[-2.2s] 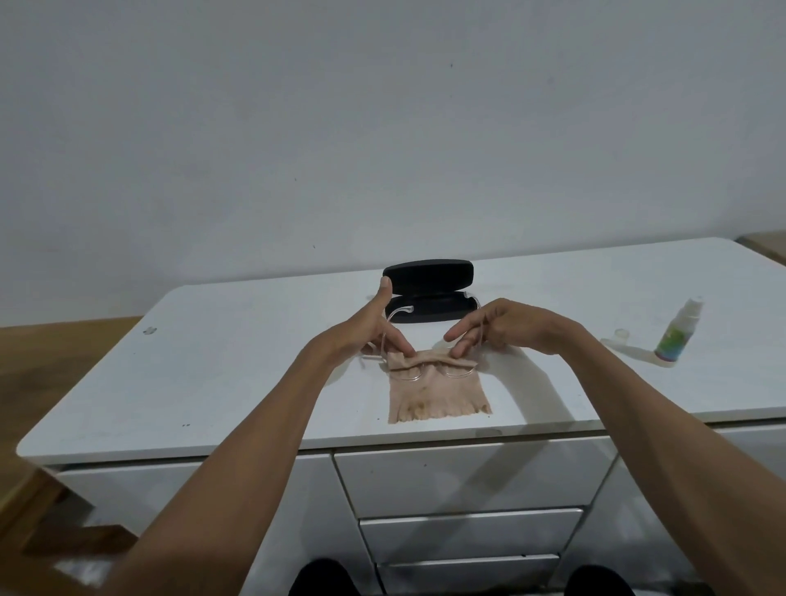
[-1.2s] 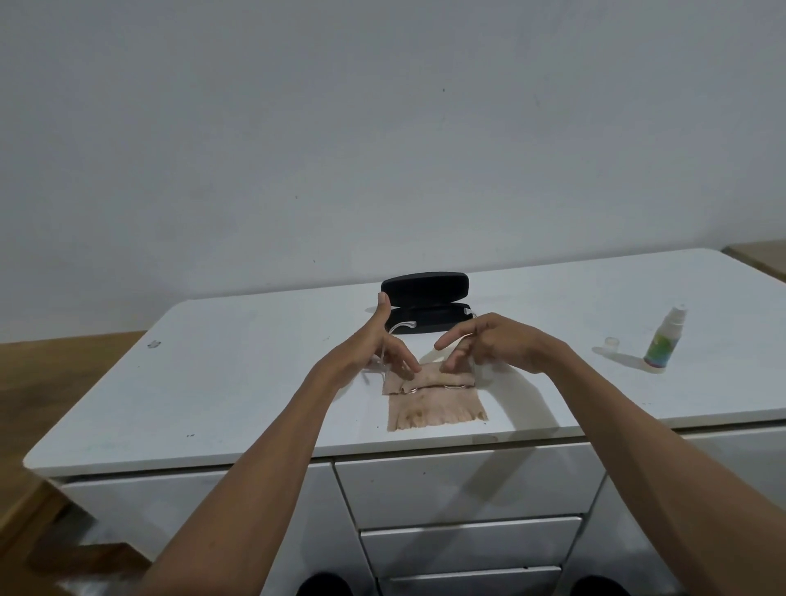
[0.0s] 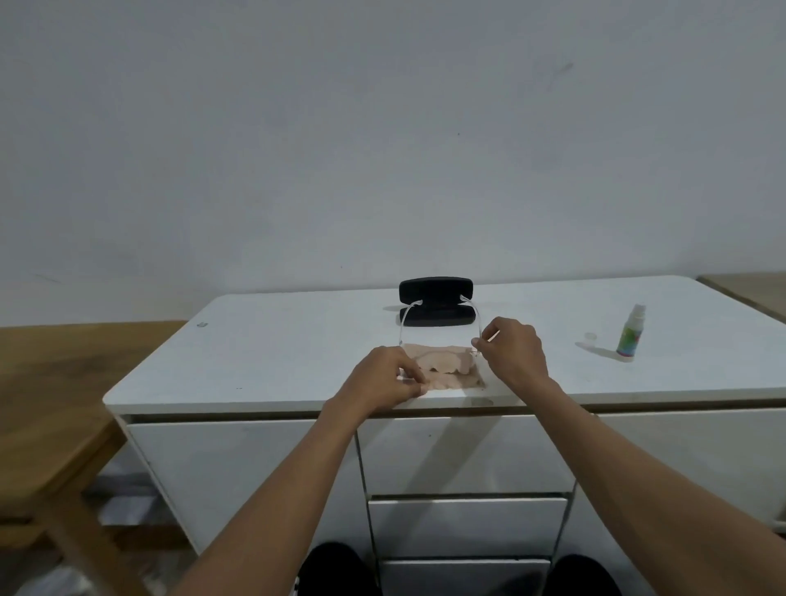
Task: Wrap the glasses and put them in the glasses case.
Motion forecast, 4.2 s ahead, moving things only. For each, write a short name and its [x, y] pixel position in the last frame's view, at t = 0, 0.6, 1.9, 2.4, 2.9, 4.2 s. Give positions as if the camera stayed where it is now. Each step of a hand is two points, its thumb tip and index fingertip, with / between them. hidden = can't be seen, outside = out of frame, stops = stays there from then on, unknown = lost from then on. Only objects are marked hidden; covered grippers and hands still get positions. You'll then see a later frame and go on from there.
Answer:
left hand: [425, 386]/[426, 382] [421, 387]/[422, 384] [406, 336]/[395, 338] [403, 333]/[407, 322] [411, 340]/[423, 333] [418, 362]/[423, 345]
right hand: [476, 338]/[484, 342] [472, 387]/[470, 380] [471, 338]/[473, 345] [477, 321]/[482, 314] [475, 317]/[471, 314] [455, 361]/[455, 352]

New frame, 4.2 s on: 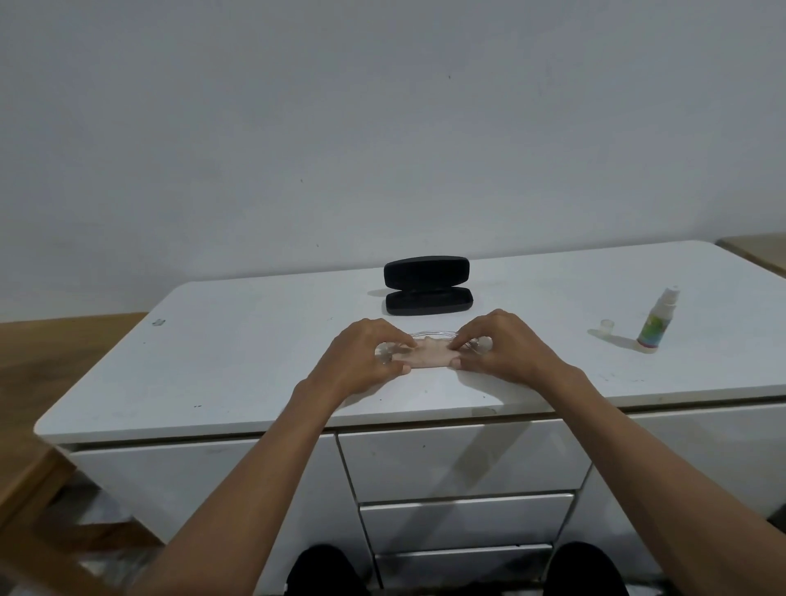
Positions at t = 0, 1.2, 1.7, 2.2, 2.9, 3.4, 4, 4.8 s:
clear-framed eyeglasses: [431, 347] [428, 295] [424, 287] [424, 291] stops
beige cleaning cloth: [430, 354] [427, 303] stops
left hand: [408, 365]/[414, 344] [404, 317]/[410, 298] [409, 303]/[412, 288] [406, 303]/[411, 286] [398, 295]/[408, 291] [398, 293]/[405, 289] [397, 314]/[403, 309] [396, 307]/[395, 305]
right hand: [451, 362]/[451, 349] [458, 309]/[448, 300] [447, 299]/[441, 290] [450, 293]/[444, 283] [463, 287]/[450, 282] [449, 288]/[444, 285] [469, 303]/[448, 303] [459, 306]/[462, 302]

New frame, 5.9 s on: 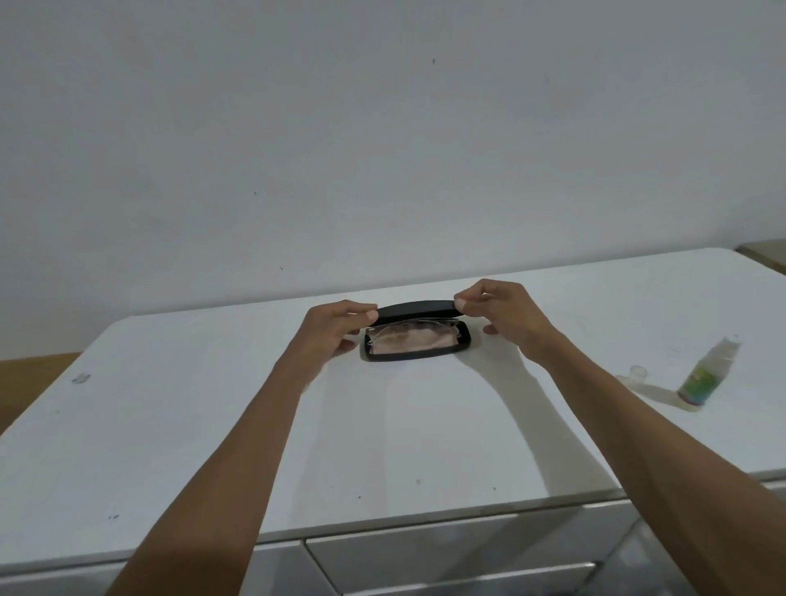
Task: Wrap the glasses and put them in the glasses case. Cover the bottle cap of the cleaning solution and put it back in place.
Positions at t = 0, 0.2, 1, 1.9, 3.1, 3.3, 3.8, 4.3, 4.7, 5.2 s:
black glasses case: [415, 331] [417, 337] [409, 297] [406, 285] stops
small spray bottle with green label: [709, 374] [709, 374] [709, 374] [709, 374] [702, 367] [705, 368] [694, 363] [691, 366] [652, 339] [517, 288]
small clear bottle cap: [637, 375] [637, 375] [637, 375] [637, 375] [661, 347] [707, 318] [724, 335] [717, 336] [666, 309] [521, 260]
left hand: [375, 315]/[378, 312] [377, 345]/[379, 330] [388, 313]/[378, 289] [437, 314]/[423, 285] [668, 353]/[662, 339] [713, 324]/[714, 311] [724, 341]/[729, 331] [717, 352]/[724, 331] [581, 347]/[552, 318] [464, 332]/[428, 318]
right hand: [458, 303]/[462, 306] [463, 336]/[464, 336] [442, 306]/[440, 279] [471, 287]/[466, 270] [724, 347]/[719, 349] [734, 343]/[715, 350] [701, 362]/[710, 348] [697, 361]/[706, 353] [652, 339]/[664, 326] [515, 286]/[521, 275]

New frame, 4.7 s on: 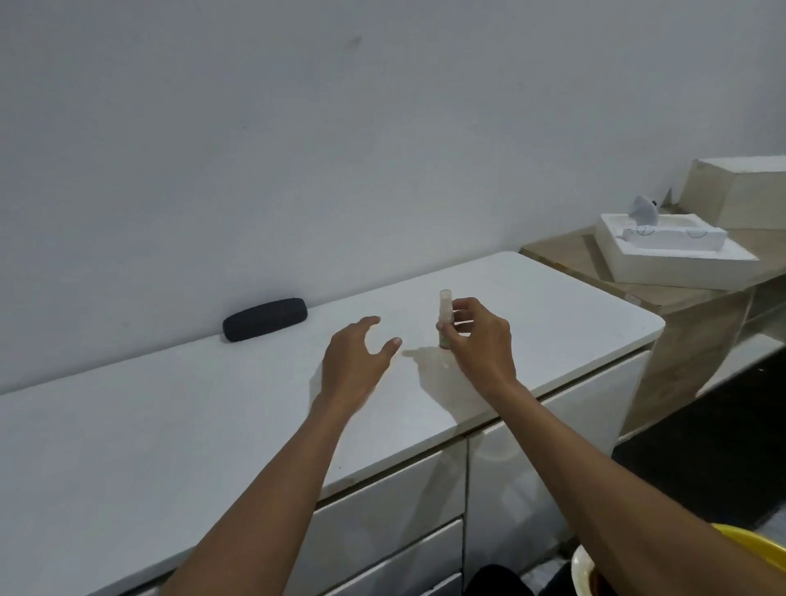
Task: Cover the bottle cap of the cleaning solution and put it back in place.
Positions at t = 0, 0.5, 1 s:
small spray bottle with green label: [446, 321] [355, 302] [342, 285]
small clear bottle cap: [446, 296] [351, 279] [339, 264]
left hand: [399, 337]/[379, 320] [317, 349]/[287, 345] [317, 346]/[285, 339]
right hand: [441, 320]/[448, 309] [350, 301]/[354, 291] [336, 283]/[342, 276]

